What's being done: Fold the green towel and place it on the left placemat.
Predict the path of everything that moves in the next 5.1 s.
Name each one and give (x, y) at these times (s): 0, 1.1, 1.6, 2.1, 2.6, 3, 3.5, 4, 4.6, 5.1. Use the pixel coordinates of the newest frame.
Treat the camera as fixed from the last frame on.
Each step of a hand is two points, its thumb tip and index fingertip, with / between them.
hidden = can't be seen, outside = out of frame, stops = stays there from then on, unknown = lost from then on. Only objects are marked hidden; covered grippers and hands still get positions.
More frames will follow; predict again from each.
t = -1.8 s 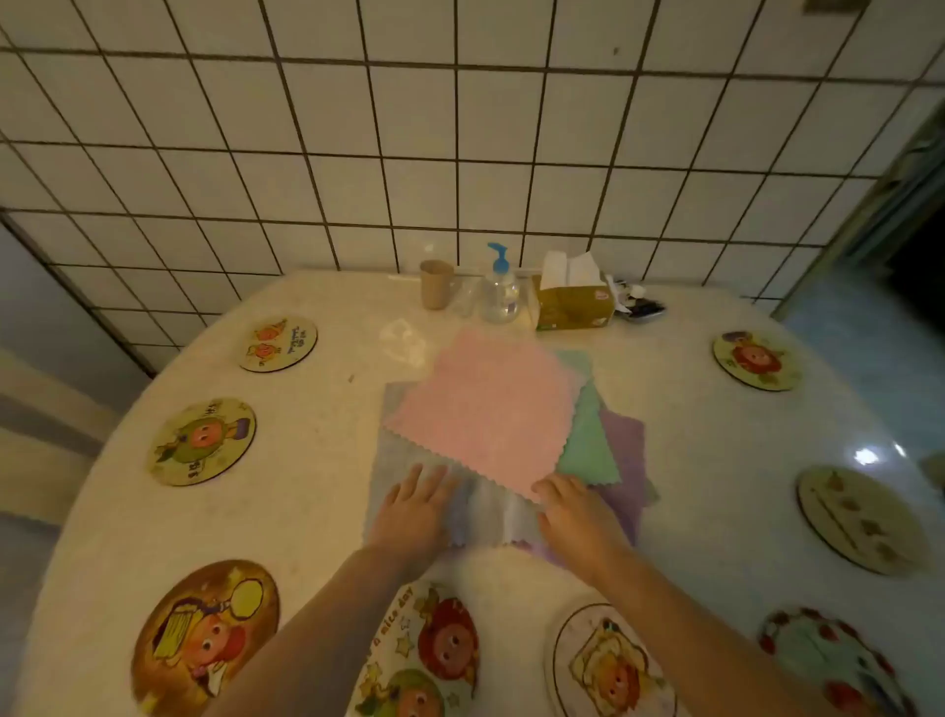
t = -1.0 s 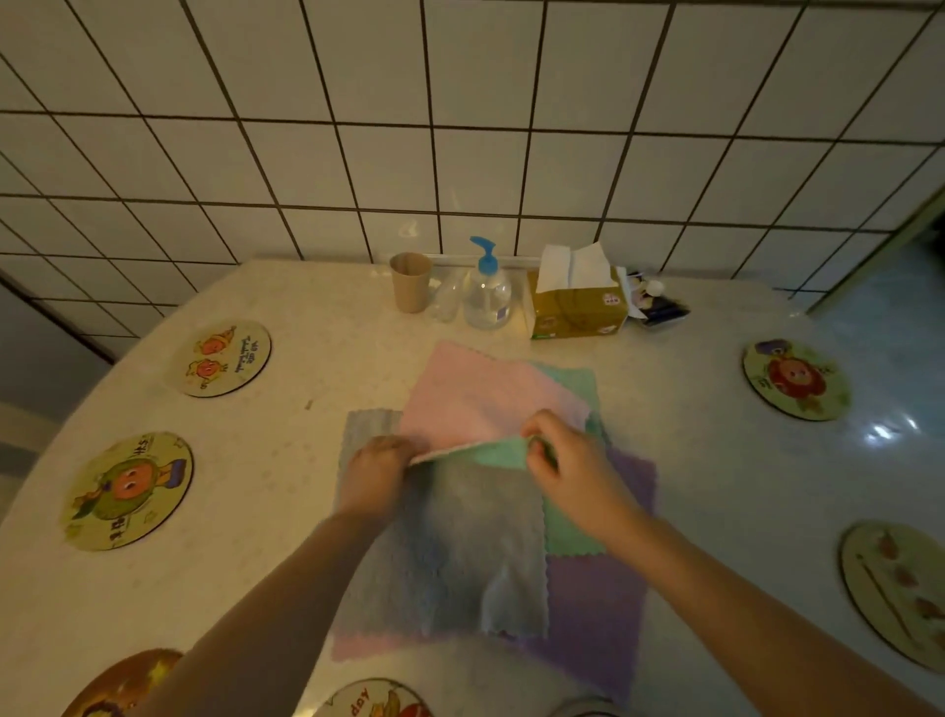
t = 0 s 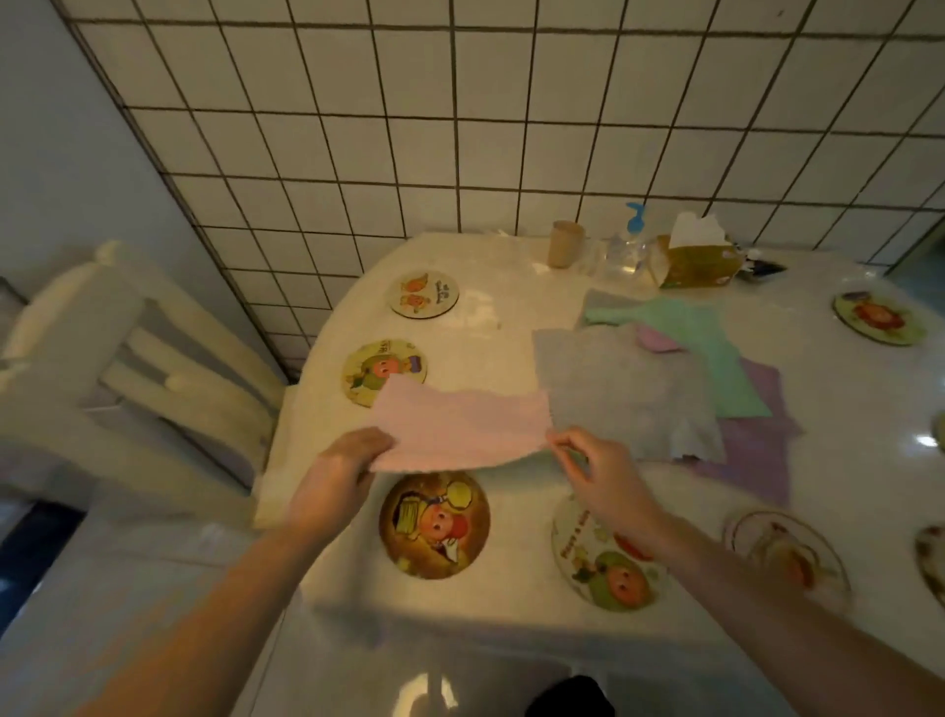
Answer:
green and pink two-sided towel: (461, 427) (450, 473) (450, 472) (448, 469) (446, 474) (447, 474) (471, 508) (427, 486) stops
left hand: (374, 476)/(387, 446) (372, 447)/(375, 459) (373, 441)/(373, 455) (446, 556)/(453, 519) (398, 546)/(413, 514) (478, 543)/(476, 501) (495, 563)/(492, 536) (417, 516)/(422, 511) (420, 536)/(413, 551) (431, 523)/(408, 533)
right hand: (555, 454)/(547, 447) (529, 438)/(528, 436) (529, 432)/(530, 436) (517, 543)/(489, 518) (547, 567)/(509, 517) (524, 528)/(505, 527) (553, 482)/(490, 496) (447, 458)/(464, 457) (440, 461)/(456, 458) (405, 459)/(423, 447)

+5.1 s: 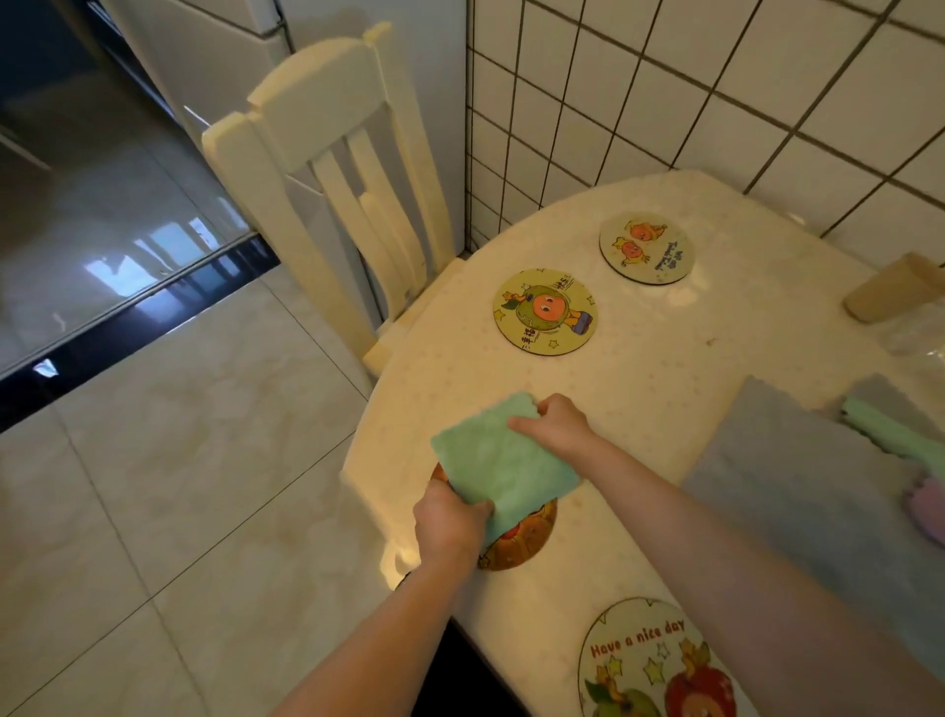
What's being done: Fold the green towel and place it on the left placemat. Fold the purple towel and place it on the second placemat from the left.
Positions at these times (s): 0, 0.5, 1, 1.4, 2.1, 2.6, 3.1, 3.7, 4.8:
green and pink two-sided towel: (503, 466) (530, 417) (615, 282) (649, 252) (642, 247) stops
purple and gray two-sided towel: (820, 495) (820, 495) (820, 495) (820, 495) (820, 495) (820, 495) (820, 495) outside (686, 468)
left hand: (487, 502)/(461, 489) (487, 443)/(472, 436) (568, 247)/(564, 246) (613, 211)/(611, 209) (611, 218)/(608, 202) (734, 391)/(744, 377) (915, 535)/(939, 517) (767, 480)/(765, 426) (546, 372)/(537, 382)
right hand: (505, 420)/(531, 418) (565, 381)/(565, 370) (669, 273)/(671, 274) (698, 253)/(704, 249) (709, 301)/(717, 302) (842, 497)/(846, 484) outside outside (745, 563)/(733, 550)

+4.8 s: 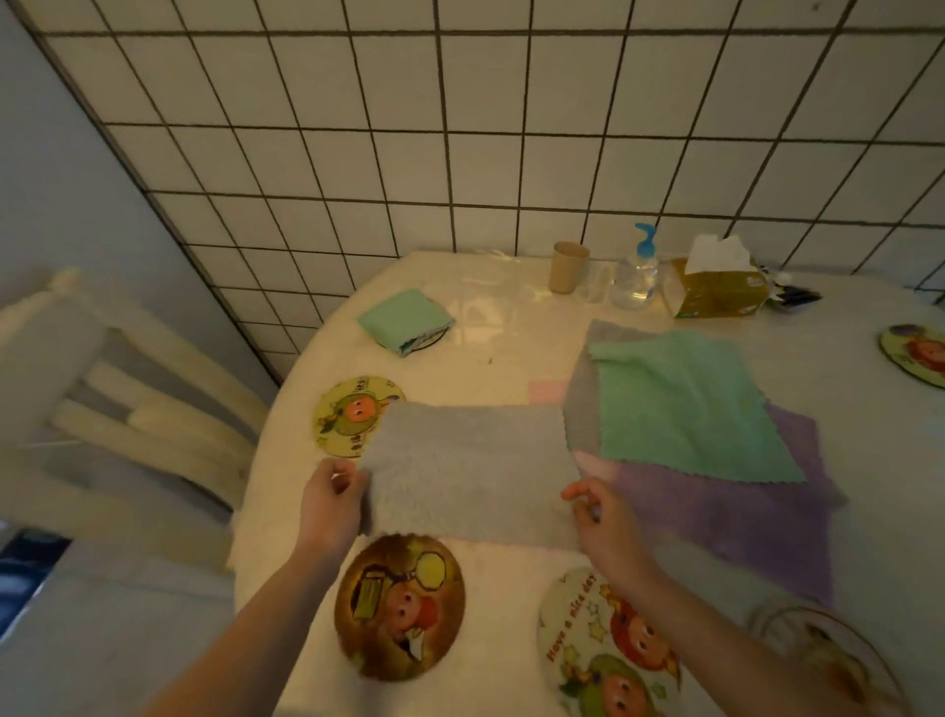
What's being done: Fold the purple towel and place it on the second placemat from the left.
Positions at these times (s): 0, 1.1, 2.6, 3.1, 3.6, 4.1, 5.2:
purple and gray two-sided towel: (468, 470) (440, 531) (449, 511) (453, 576) (454, 609) (439, 549) (445, 552)
left hand: (363, 467)/(362, 479) (323, 525)/(321, 537) (426, 586)/(444, 559) (442, 664)/(471, 636) (417, 669)/(446, 642) (401, 535)/(407, 560) (417, 575)/(403, 565)
right hand: (579, 501)/(566, 497) (533, 548)/(528, 556) (527, 597)/(501, 567) (484, 635)/(467, 614) (521, 663)/(474, 626) (474, 510)/(480, 545) (466, 496)/(472, 496)

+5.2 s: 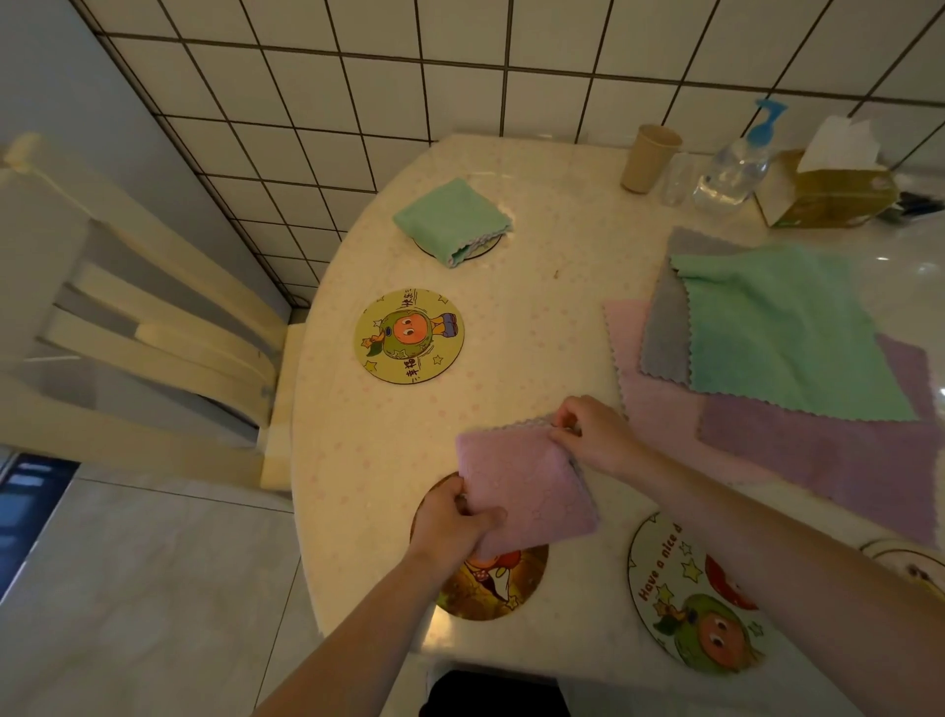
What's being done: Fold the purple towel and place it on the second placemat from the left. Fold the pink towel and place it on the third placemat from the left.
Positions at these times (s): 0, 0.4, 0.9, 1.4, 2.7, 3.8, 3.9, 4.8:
purple and gray two-sided towel: (524, 485) (524, 484) (509, 446) (416, 335) (405, 331) stops
pink and green two-sided towel: (783, 333) (783, 333) (783, 333) (783, 333) (783, 333) (782, 298) (787, 284) (567, 492)
left hand: (509, 514)/(488, 501) (496, 514)/(470, 505) (487, 482)/(472, 483) (360, 326)/(358, 331) (562, 368)/(558, 350) (729, 329)/(720, 326) (721, 299)/(741, 293) (443, 615)/(470, 585)
right hand: (549, 429)/(556, 428) (541, 423)/(544, 406) (533, 403)/(543, 393) (467, 329)/(468, 319) (687, 385)/(679, 376) (894, 352)/(885, 341) (914, 324)/(902, 317) (703, 611)/(679, 578)

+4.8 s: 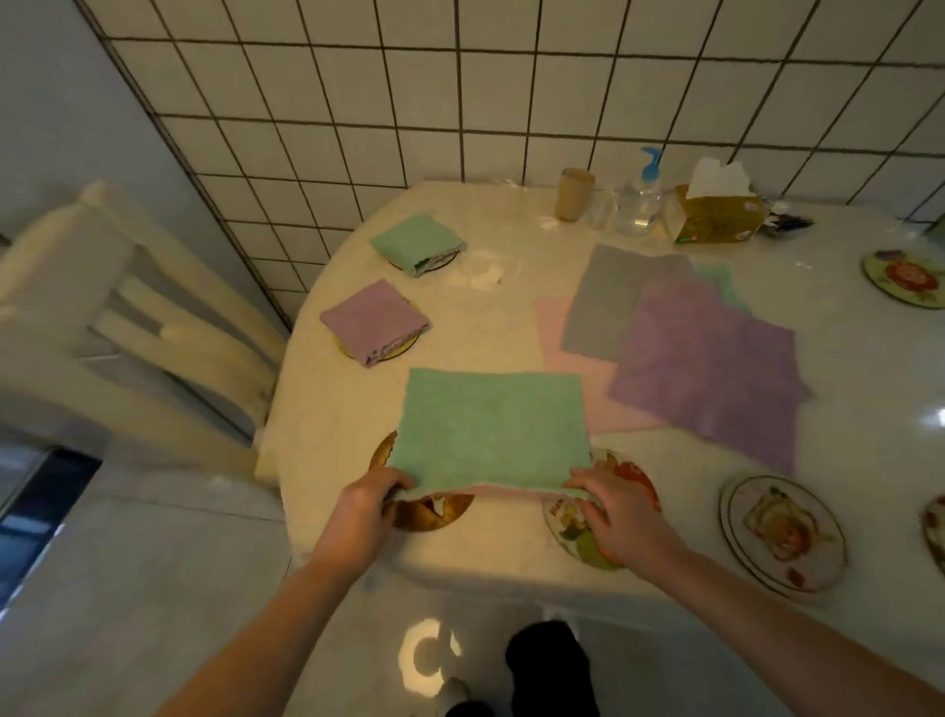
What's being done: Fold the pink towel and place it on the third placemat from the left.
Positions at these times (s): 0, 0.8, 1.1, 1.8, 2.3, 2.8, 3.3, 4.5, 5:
pink and green two-sided towel: (492, 432) (491, 453) (490, 454) (500, 442) (493, 445) (487, 436) (493, 451) (452, 446) (451, 442)
left hand: (385, 512)/(406, 488) (406, 411)/(403, 417) (412, 396)/(406, 408) (443, 422)/(448, 415) (429, 496)/(435, 462) (499, 501)/(504, 465) (542, 492)/(541, 484) (452, 464)/(450, 476) (439, 456)/(434, 473)
right hand: (581, 500)/(568, 482) (578, 418)/(587, 438) (572, 411)/(581, 432) (570, 431)/(568, 424) (610, 535)/(551, 487) (592, 491)/(553, 471) (598, 422)/(535, 414) (460, 397)/(478, 394) (450, 401)/(474, 392)

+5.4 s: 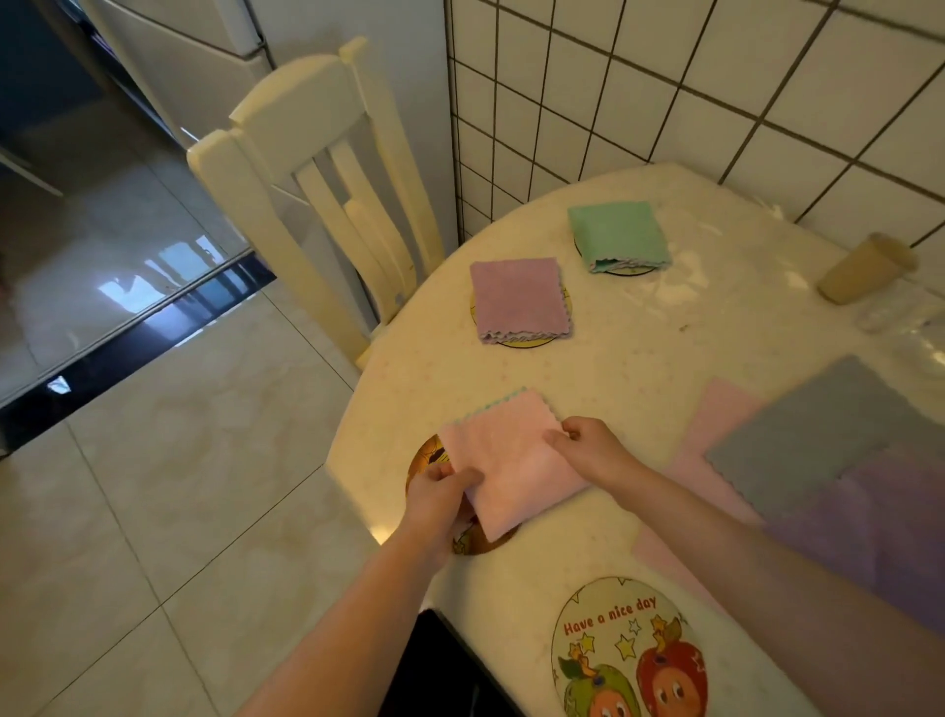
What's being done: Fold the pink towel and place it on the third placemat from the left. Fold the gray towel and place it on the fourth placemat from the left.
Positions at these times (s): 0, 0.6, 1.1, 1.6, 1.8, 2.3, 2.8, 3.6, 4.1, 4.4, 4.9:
pink and green two-sided towel: (514, 461) (462, 491) (472, 489) (468, 491) (459, 480) stops
gray and purple two-sided towel: (871, 540) (871, 540) (871, 540) (871, 540) (871, 540) (871, 540) outside outside outside outside outside
left hand: (482, 479)/(474, 477) (412, 484)/(404, 467) (421, 475)/(414, 460) (430, 456)/(434, 432) (522, 490)/(532, 477) (798, 707)/(842, 684) (834, 596)/(824, 578) (757, 638)/(809, 637) outside outside (675, 606)/(651, 619)
right hand: (546, 431)/(564, 445) (497, 480)/(507, 485) (511, 504)/(521, 489) (577, 544)/(583, 528) (676, 614)/(678, 597) outside outside outside outside outside outside

